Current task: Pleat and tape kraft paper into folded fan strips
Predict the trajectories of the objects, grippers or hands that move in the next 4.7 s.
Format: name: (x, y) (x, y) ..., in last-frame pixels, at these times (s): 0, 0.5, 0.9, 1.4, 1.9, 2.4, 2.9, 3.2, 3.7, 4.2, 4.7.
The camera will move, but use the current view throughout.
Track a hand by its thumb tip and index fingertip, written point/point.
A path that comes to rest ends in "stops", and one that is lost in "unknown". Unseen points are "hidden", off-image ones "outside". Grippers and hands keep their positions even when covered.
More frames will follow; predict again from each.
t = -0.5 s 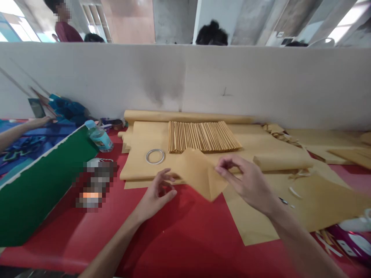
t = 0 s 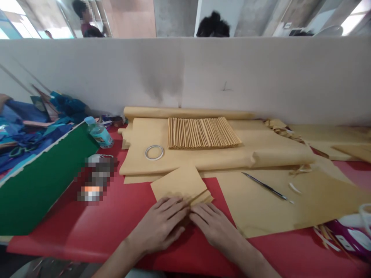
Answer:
small partly pleated kraft paper sheet: (181, 189) (179, 189) (177, 190) (174, 207) (173, 208) (172, 210) (172, 211) (172, 213) (168, 223) (177, 226) (186, 179)
left hand: (179, 223)/(190, 209) (181, 222)/(194, 210) (189, 228)/(196, 213) (205, 237)/(205, 221) (200, 231)/(205, 223) (199, 247)/(202, 238) (201, 259)/(202, 245) (201, 264)/(202, 246) (204, 258)/(205, 239) (180, 251)/(194, 243) (173, 249)/(188, 242)
right hand: (197, 217)/(190, 218) (201, 212)/(197, 214) (198, 205)/(200, 201) (208, 206)/(199, 200) (203, 187)/(204, 189) (203, 184)/(205, 188) (201, 196)/(200, 191) (200, 185)/(203, 182) (195, 207)/(194, 208) (196, 205)/(192, 207) (201, 202)/(190, 201)

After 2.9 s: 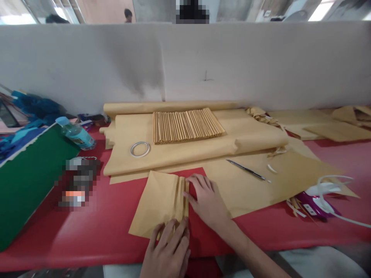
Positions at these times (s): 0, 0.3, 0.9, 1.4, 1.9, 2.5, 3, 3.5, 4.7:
small partly pleated kraft paper sheet: (161, 205) (161, 207) (158, 216) (165, 218) (169, 172) (165, 184) (165, 183) (164, 181) (164, 205)
left hand: (189, 244)/(190, 231) (190, 248)/(190, 233) (192, 243)/(192, 226) (167, 241)/(181, 231) (160, 240)/(174, 231) (161, 211)/(167, 212) (160, 204)/(162, 212) (159, 204)/(160, 208) (187, 228)/(190, 199)
right hand: (187, 187)/(187, 182) (187, 176)/(190, 173) (183, 198)/(182, 199) (184, 195)/(180, 198) (184, 192)/(175, 193) (182, 202)/(181, 204) (184, 190)/(189, 192) (183, 187)/(187, 188) (188, 180)/(189, 180)

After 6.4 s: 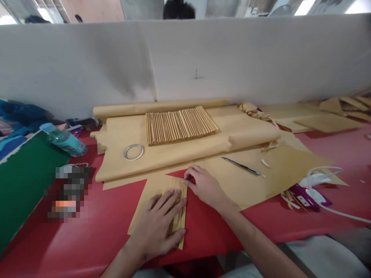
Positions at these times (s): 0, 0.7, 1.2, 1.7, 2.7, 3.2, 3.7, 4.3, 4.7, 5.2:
small partly pleated kraft paper sheet: (160, 208) (160, 208) (160, 208) (160, 207) (159, 243) (161, 181) (168, 195) (165, 193) (159, 201) (159, 204)
left hand: (183, 230)/(187, 200) (181, 228)/(186, 201) (181, 228)/(187, 205) (175, 250)/(187, 233) (146, 204)/(161, 195) (142, 192)/(154, 190) (163, 225)/(171, 223) (161, 214)/(162, 222) (168, 225)/(165, 239) (172, 224)/(183, 208)
right hand: (184, 180)/(186, 180) (184, 179)/(187, 176) (187, 173)/(190, 174) (186, 173)/(190, 175) (171, 211)/(171, 205) (185, 193)/(170, 193) (186, 216)/(184, 218) (184, 204)/(188, 205) (181, 200)/(184, 200) (178, 196)/(182, 192)

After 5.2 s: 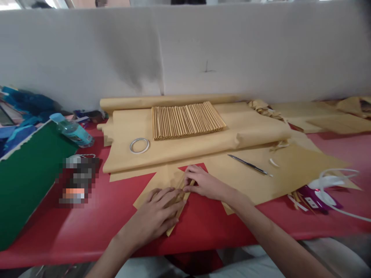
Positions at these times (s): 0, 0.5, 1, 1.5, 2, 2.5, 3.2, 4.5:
small partly pleated kraft paper sheet: (163, 197) (163, 197) (164, 203) (174, 214) (174, 215) (174, 215) (170, 210) (167, 205)
left hand: (176, 217)/(188, 203) (177, 218)/(187, 204) (186, 228)/(193, 206) (197, 227)/(195, 202) (196, 228)/(196, 204) (197, 228)/(197, 205) (180, 204)/(186, 193) (175, 192)/(179, 177)
right hand: (183, 191)/(186, 187) (185, 190)/(188, 188) (186, 185)/(191, 182) (186, 180)/(189, 180) (188, 180)/(190, 180) (186, 181)/(190, 179) (192, 169)/(188, 169) (206, 240)/(193, 227)

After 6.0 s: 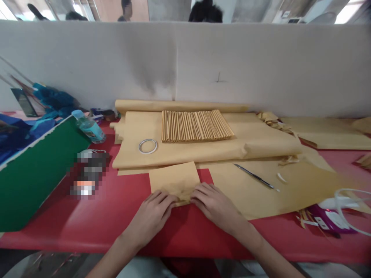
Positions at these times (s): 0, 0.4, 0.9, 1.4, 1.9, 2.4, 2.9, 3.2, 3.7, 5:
left hand: (170, 205)/(178, 204) (170, 204)/(176, 204) (169, 202)/(171, 207) (169, 200)/(168, 206) (169, 201)/(169, 205) (165, 202)/(184, 202) (166, 205)/(185, 202) (168, 205)/(184, 202) (159, 206)/(177, 207) (179, 222)/(186, 214)
right hand: (193, 199)/(193, 202) (192, 200)/(195, 202) (191, 196)/(195, 200) (190, 194)/(193, 198) (191, 195)/(194, 199) (192, 194)/(194, 197) (194, 194)/(196, 195) (190, 192)/(194, 191) (203, 186)/(206, 188) (185, 195)/(186, 200)

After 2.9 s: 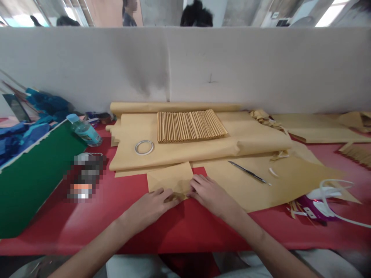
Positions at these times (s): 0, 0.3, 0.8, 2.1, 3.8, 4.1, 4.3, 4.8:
small partly pleated kraft paper sheet: (170, 182) (171, 182) (171, 184) (167, 186) (167, 185) (167, 185) (168, 186) (169, 200)
left hand: (163, 204)/(181, 200) (165, 204)/(180, 200) (156, 205)/(174, 205) (175, 219)/(181, 210) (167, 199)/(168, 205) (167, 196)/(177, 194) (170, 203)/(181, 201) (183, 218)/(187, 200)
right hand: (190, 192)/(192, 193) (186, 190)/(190, 189) (198, 183)/(201, 185) (180, 192)/(181, 198) (182, 194)/(186, 193) (183, 193)/(188, 186) (186, 186)/(192, 183) (182, 179)/(191, 176)

